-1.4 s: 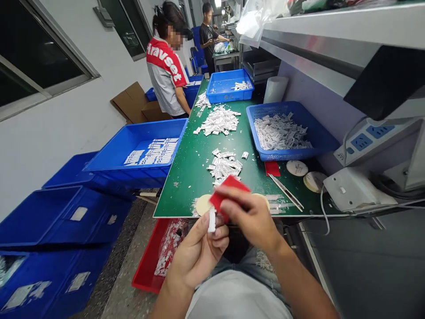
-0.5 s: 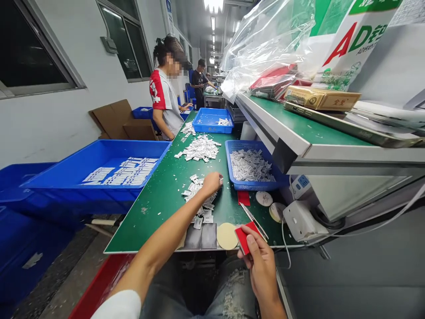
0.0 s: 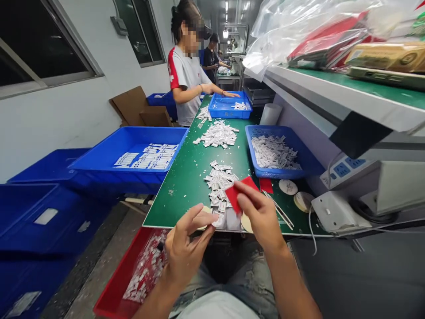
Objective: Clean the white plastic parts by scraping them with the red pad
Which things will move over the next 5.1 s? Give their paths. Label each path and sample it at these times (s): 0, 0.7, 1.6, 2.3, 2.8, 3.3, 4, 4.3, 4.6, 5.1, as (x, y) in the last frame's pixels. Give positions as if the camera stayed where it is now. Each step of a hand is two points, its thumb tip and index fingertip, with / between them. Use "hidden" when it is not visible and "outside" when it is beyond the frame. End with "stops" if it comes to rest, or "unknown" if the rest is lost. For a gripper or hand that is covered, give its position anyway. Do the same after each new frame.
red sanding pad: (242, 194) (227, 199) (232, 202) (291, 222) (270, 206) (203, 234) (208, 245) (236, 251) (254, 208) (262, 209)
small white plastic part: (218, 220) (192, 222) hidden hidden hidden hidden hidden hidden hidden hidden
small white plastic part: hidden hidden hidden hidden (216, 187) hidden hidden (196, 220) (210, 220) (221, 235)
left hand: (210, 227)/(200, 209) (198, 232)/(183, 231) unknown
right hand: (229, 211)/(224, 199) (213, 209)/(210, 196) (230, 226)/(219, 218) (296, 219)/(282, 213) (273, 211)/(264, 204) (219, 224)/(205, 220) (219, 214)/(211, 204) (234, 257)/(222, 247) (246, 220)/(237, 208) (260, 212)/(251, 199)

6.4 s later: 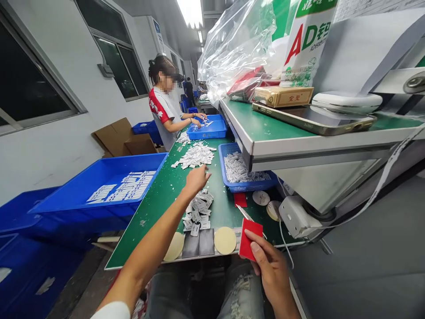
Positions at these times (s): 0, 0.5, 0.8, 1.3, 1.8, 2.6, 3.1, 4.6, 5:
red sanding pad: (251, 240) (234, 230) (168, 268) (167, 230) (189, 209) (178, 219) (188, 232) (179, 243) (215, 250)
small white plastic part: hidden (189, 204) (180, 215) (152, 251) (158, 252) (158, 248) (155, 259) (158, 259) (216, 180)
left hand: (218, 169)/(215, 167) (194, 201)/(190, 202) (172, 263)/(150, 267) (148, 255)/(152, 252) (154, 250)/(160, 244) (163, 260)/(130, 272) (148, 253)/(151, 257) (154, 257)/(152, 254) (213, 183)/(217, 170)
right hand: (250, 240)/(242, 232) (235, 229)/(230, 225) (172, 260)/(168, 249) (172, 232)/(167, 221) (185, 222)/(181, 211) (179, 224)/(176, 215) (195, 225)/(188, 222) (188, 243)/(179, 238) (221, 250)/(216, 246)

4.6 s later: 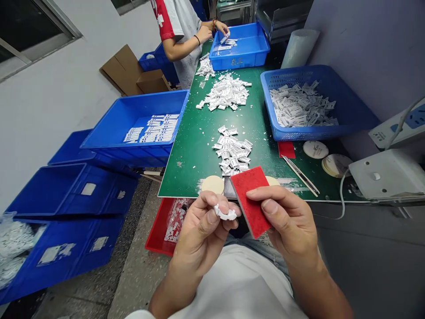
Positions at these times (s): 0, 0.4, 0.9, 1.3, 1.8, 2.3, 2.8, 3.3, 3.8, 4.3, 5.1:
red sanding pad: (254, 200) (295, 209) (321, 212) (286, 203) (251, 189) (207, 166) (220, 161) (236, 212) (323, 179) (327, 162) (278, 192)
small white plastic part: (226, 214) (296, 113) hidden hidden hidden hidden hidden hidden hidden hidden hidden
small white plastic part: hidden hidden hidden (210, 153) (193, 178) (195, 196) (201, 191) hidden hidden hidden hidden
small white plastic part: hidden hidden hidden hidden hidden hidden hidden hidden hidden (231, 126) (210, 199)
left hand: (220, 211)/(215, 207) (293, 117)/(298, 94) (259, 134)/(258, 129) (215, 150)/(215, 139) (197, 177)/(198, 169) (193, 198)/(200, 192) (209, 203)/(169, 192) (224, 209)/(208, 207) (266, 115)/(262, 108) (242, 125)/(237, 124) (210, 194)/(208, 191)
right hand: (266, 201)/(255, 195) (305, 211)/(295, 205) (335, 212)/(315, 204) (294, 200)/(282, 193) (256, 186)/(249, 175) (206, 179)/(195, 173) (220, 178)/(212, 166) (237, 188)/(229, 176) (324, 189)/(313, 180) (339, 169)/(338, 147) unknown

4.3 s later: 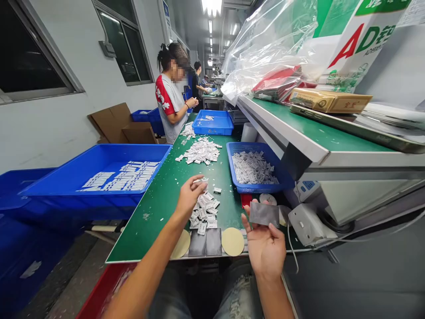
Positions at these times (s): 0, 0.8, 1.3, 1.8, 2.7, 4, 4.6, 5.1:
red sanding pad: (264, 214) (224, 242) (173, 277) (192, 218) (202, 247) (256, 229) (252, 242) (193, 228)
small white plastic part: (201, 182) (169, 254) (168, 249) (170, 256) (181, 263) (215, 291) hidden hidden
small white plastic part: (217, 190) (217, 190) (217, 190) (217, 190) (217, 190) (217, 190) (213, 184) (187, 247)
left hand: (208, 182)/(206, 180) (170, 249)/(169, 245) (170, 253)/(137, 241) (170, 274)/(140, 268) (189, 263)/(171, 259) (219, 274)/(220, 260) (218, 182)/(217, 180) (179, 250)/(185, 246)

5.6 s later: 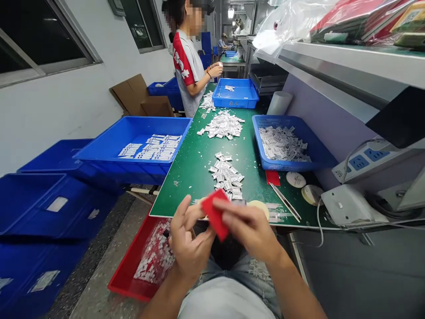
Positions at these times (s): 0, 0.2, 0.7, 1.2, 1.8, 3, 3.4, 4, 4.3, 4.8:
red sanding pad: (218, 213) (219, 225) (235, 187) (254, 207) (239, 218) (264, 214) (255, 202) (243, 239) (254, 199) (281, 197)
small white plastic part: (211, 217) (207, 220) (196, 225) (203, 210) hidden (219, 230) (219, 233) (223, 226) (225, 222) (251, 225)
left hand: (220, 217)/(187, 192) (215, 221)/(181, 206) (205, 227)/(180, 212) (207, 210)/(193, 213) (225, 230)/(217, 222) (213, 242)/(224, 246) (212, 248)/(218, 250) (227, 228)/(227, 223) (230, 222)/(229, 221) (255, 229)/(248, 220)
right hand: (230, 213)/(223, 201) (228, 208)/(221, 197) (236, 193)/(228, 186) (260, 209)/(248, 204) (245, 210)/(230, 203) (271, 220)/(251, 206) (257, 209)/(246, 197) (250, 219)/(237, 200) (258, 210)/(250, 196) (282, 209)/(271, 197)

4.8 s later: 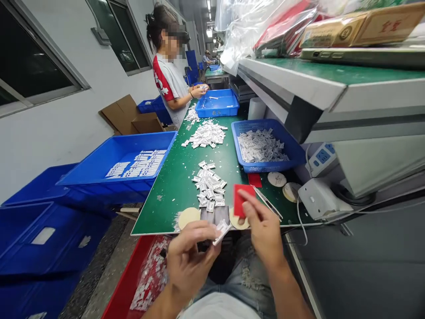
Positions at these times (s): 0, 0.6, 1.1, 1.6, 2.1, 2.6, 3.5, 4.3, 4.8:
red sanding pad: (244, 200) (287, 212) (260, 207) (193, 201) (194, 225) (196, 233) (198, 208) (158, 285) (188, 210)
small white plastic part: hidden hidden (201, 177) (190, 194) (173, 221) (171, 232) hidden (178, 226) (176, 223)
left hand: (220, 235)/(203, 227) (239, 143)/(236, 139) (210, 172)/(209, 171) unknown
right hand: (244, 211)/(238, 201) (296, 212)/(285, 203) (264, 210)/(261, 201) (197, 226)/(180, 227) (195, 226)/(187, 213) (200, 208)/(197, 199) (198, 214)/(192, 205) (169, 286)/(146, 272) (194, 214)/(189, 201)

